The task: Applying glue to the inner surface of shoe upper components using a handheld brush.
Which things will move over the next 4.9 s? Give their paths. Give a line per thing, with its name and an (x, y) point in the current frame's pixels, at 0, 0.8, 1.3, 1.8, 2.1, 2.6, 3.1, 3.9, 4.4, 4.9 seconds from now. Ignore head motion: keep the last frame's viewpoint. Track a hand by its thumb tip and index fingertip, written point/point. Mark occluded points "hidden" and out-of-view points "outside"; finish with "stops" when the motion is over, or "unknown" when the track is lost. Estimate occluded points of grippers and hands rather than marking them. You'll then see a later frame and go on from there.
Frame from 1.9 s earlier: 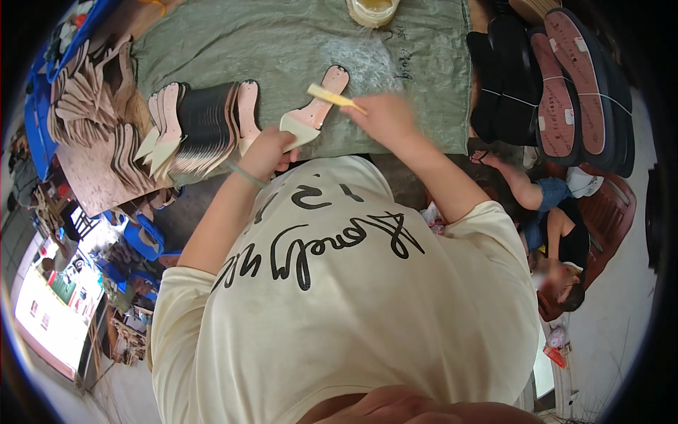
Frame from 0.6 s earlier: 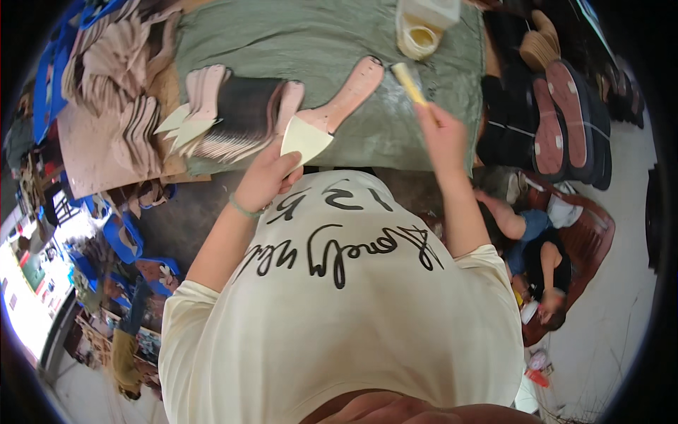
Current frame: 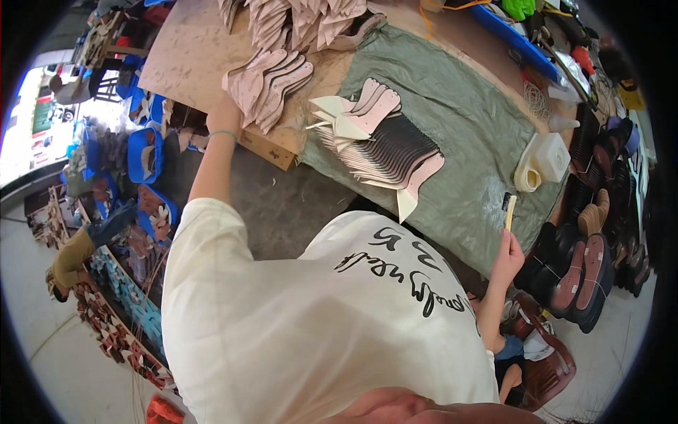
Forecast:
yellow-handled glue brush: (510, 213) (507, 214) (512, 215) (520, 208) (524, 222) (534, 209) (528, 218) (538, 227) (539, 216) (539, 207)
pink insole with cream pointed toe: (367, 119) (367, 119) (367, 119) (367, 119) (363, 113) (435, 142) (431, 154) (409, 152) (402, 150) (389, 162)
left hand: (231, 103)/(227, 102) (246, 107)/(241, 99) (238, 129)/(235, 130) (345, 105)/(343, 94) (352, 120)/(348, 116) (422, 137)/(417, 149) (429, 149)/(418, 161) (400, 139)/(398, 139) (361, 138)/(366, 141) (334, 132)/(338, 138)
right hand: (506, 232)/(504, 229) (505, 233)/(503, 231) (508, 236)/(506, 232) (517, 228)/(516, 226) (523, 238)/(520, 238) (534, 225)/(531, 228) (526, 234)/(523, 235) (535, 242)/(531, 240) (535, 232)/(531, 231) (536, 224)/(532, 223)

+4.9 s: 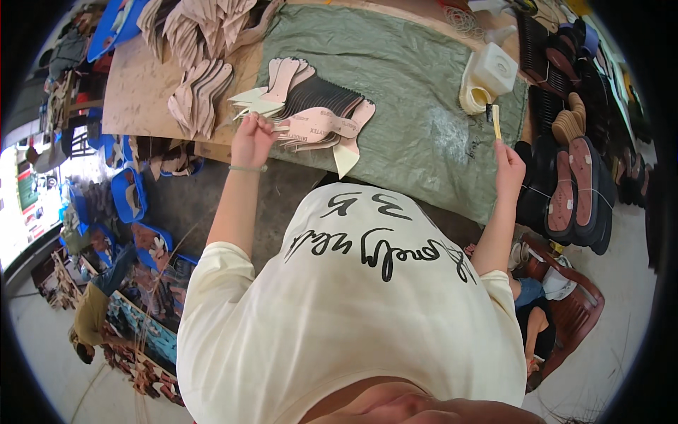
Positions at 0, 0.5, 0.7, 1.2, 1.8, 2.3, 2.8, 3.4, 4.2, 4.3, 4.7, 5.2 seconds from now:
yellow-handled glue brush: (497, 124) (512, 144) (502, 131) (487, 109) (481, 104) (470, 137) (430, 153) (437, 146) (413, 147) (438, 134) (483, 101) (483, 107)
pink insole with cream pointed toe: (316, 125) (339, 118) (339, 118) (332, 130) (393, 141) (407, 145) (403, 140) (399, 138) (404, 144) (402, 144) (404, 132) (400, 154)
left hand: (251, 114)/(255, 118) (183, 229)/(172, 206) (270, 137)/(262, 108) (318, 129)/(319, 119) (389, 151)/(384, 145) (404, 144)/(403, 145) (397, 141)/(397, 144) (390, 138)/(389, 141) (392, 151)/(381, 153) (390, 153)/(378, 152) (391, 151)/(385, 125) (385, 157)/(378, 161)
right hand: (498, 142)/(496, 143) (509, 156)/(507, 157) (505, 149)/(504, 152) (491, 118)/(497, 135) (486, 114)/(496, 117) (473, 158)/(476, 163) (434, 170)/(435, 172) (439, 158)/(439, 167) (423, 164)/(427, 168) (446, 150)/(449, 158) (488, 109)/(496, 117) (490, 120)/(497, 126)

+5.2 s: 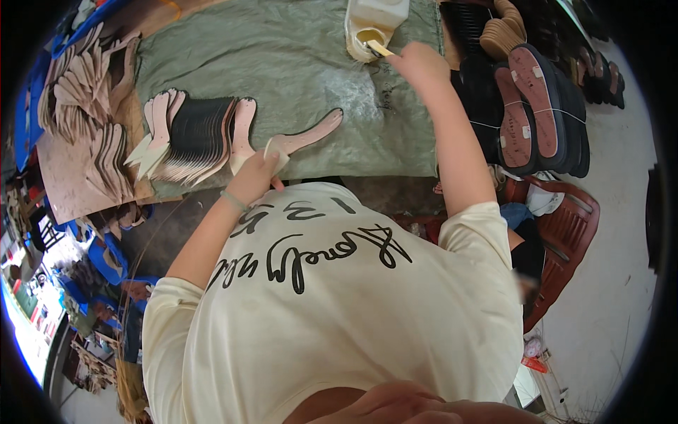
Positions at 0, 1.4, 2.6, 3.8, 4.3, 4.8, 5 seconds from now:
yellow-handled glue brush: (380, 49) (336, 144) (306, 142) (355, 113) (389, 113) (379, 115) (370, 109)
pink insole with cream pointed toe: (297, 141) (312, 134) (313, 132) (313, 137) (93, 173) (97, 160) (97, 160)
left hand: (278, 155)/(277, 158) (293, 151)/(299, 164) (300, 161)/(292, 167) (298, 159)/(295, 167) (101, 190)/(100, 194) (119, 166)/(109, 166) (170, 146)/(155, 142)
right hand: (392, 60)/(405, 63) (342, 158)/(346, 159) (317, 151)/(324, 152) (363, 126)/(367, 129) (393, 132)/(390, 135) (382, 133)/(380, 133) (377, 128)/(376, 129)

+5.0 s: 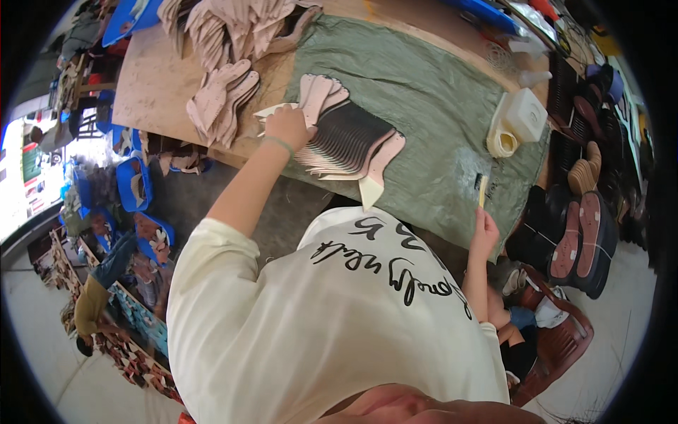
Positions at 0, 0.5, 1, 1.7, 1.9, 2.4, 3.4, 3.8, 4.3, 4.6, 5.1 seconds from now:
yellow-handled glue brush: (482, 192) (509, 161) (506, 142) (509, 157) (499, 175) (450, 206) (457, 175) (443, 188) (485, 168) (508, 147) (506, 147)
pink insole with cream pointed toe: (309, 110) (298, 88) (389, 152) (443, 191) (436, 190) (433, 180) (427, 181) (423, 185) (429, 187) (429, 183) (431, 171)
left hand: (307, 129)/(291, 116) (292, 113)/(286, 114) (379, 162)/(380, 158) (442, 190)/(439, 195) (435, 185)/(433, 196) (426, 175)/(422, 191) (418, 178)/(412, 187) (415, 189)/(398, 190) (421, 197)/(403, 195) (409, 202)/(411, 171) (412, 187)/(413, 153)
right hand: (482, 209)/(478, 209) (513, 174)/(510, 183) (510, 152)/(517, 160) (509, 170)/(511, 179) (500, 193)/(501, 201) (452, 220)/(453, 216) (460, 186)/(459, 193) (449, 202)/(449, 206) (489, 184)/(489, 195) (513, 157)/(516, 172) (509, 159)/(516, 165)

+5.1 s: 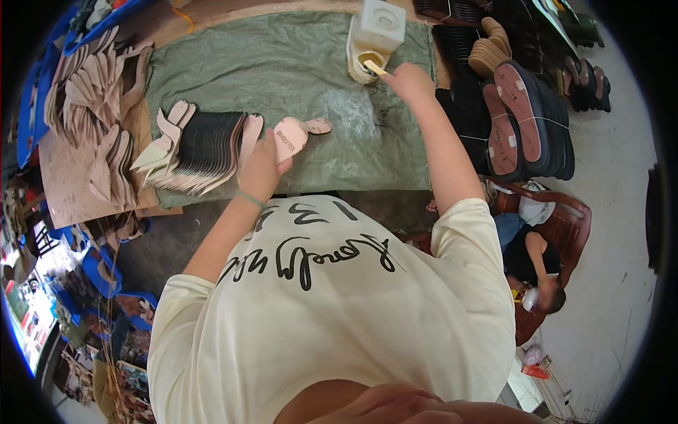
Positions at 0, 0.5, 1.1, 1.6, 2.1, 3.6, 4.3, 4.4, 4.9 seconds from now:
yellow-handled glue brush: (376, 69) (339, 148) (328, 163) (328, 163) (350, 136) (381, 122) (382, 112) (381, 115) (391, 107)
pink insole with cream pointed toe: (293, 135) (304, 145) (307, 144) (311, 145) (312, 145) (275, 140) (106, 169) stops
pink insole with cream pointed toe: (167, 143) (167, 143) (167, 143) (167, 143) (167, 143) (167, 143) (167, 143) (167, 143) (154, 151)
left hand: (287, 159)/(270, 127) (286, 156)/(292, 170) (285, 155)/(293, 169) (291, 160)/(297, 172) (292, 161)/(299, 174) (257, 173)/(259, 175) (101, 193)/(96, 191) (109, 181)/(100, 178) (158, 157)/(159, 153)
right hand: (384, 78)/(399, 82) (355, 160)/(355, 162) (336, 175)/(341, 173) (335, 174)/(339, 176) (356, 148)/(363, 155) (383, 141)/(382, 140) (386, 136)/(385, 134) (385, 138)/(383, 135) (396, 128)/(399, 132)

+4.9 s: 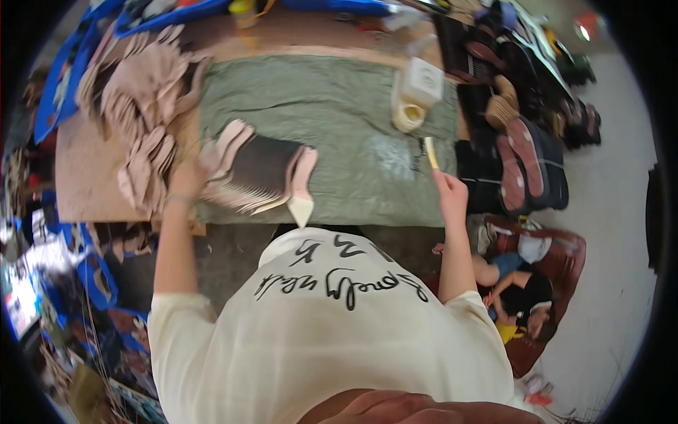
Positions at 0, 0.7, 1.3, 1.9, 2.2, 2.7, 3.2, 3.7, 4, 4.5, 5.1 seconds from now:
yellow-handled glue brush: (431, 155) (439, 139) (446, 151) (441, 129) (430, 117) (412, 117) (413, 118) (416, 125) (410, 151) (382, 185) (386, 174)
pink insole with cream pointed toe: (210, 159) (561, 314) outside (267, 212) (305, 199) (367, 201) (361, 171) (371, 180) (362, 178) (362, 175) (357, 177)
left hand: (209, 168)/(209, 164) outside/(510, 313) outside/(481, 413) (244, 224)/(247, 192) (280, 221)/(276, 191) (353, 216)/(346, 199) (357, 183)/(343, 162) (364, 189)/(358, 179) (352, 183)/(352, 184) (348, 182)/(350, 183) (338, 187)/(339, 191)
right hand: (435, 172)/(434, 176) (444, 151)/(444, 161) (449, 166)/(447, 173) (447, 146)/(447, 151) (437, 127)/(438, 138) (421, 124)/(428, 127) (420, 124)/(429, 126) (421, 134)/(429, 139) (418, 168)/(421, 173) (388, 197)/(388, 197) (391, 183)/(389, 190)

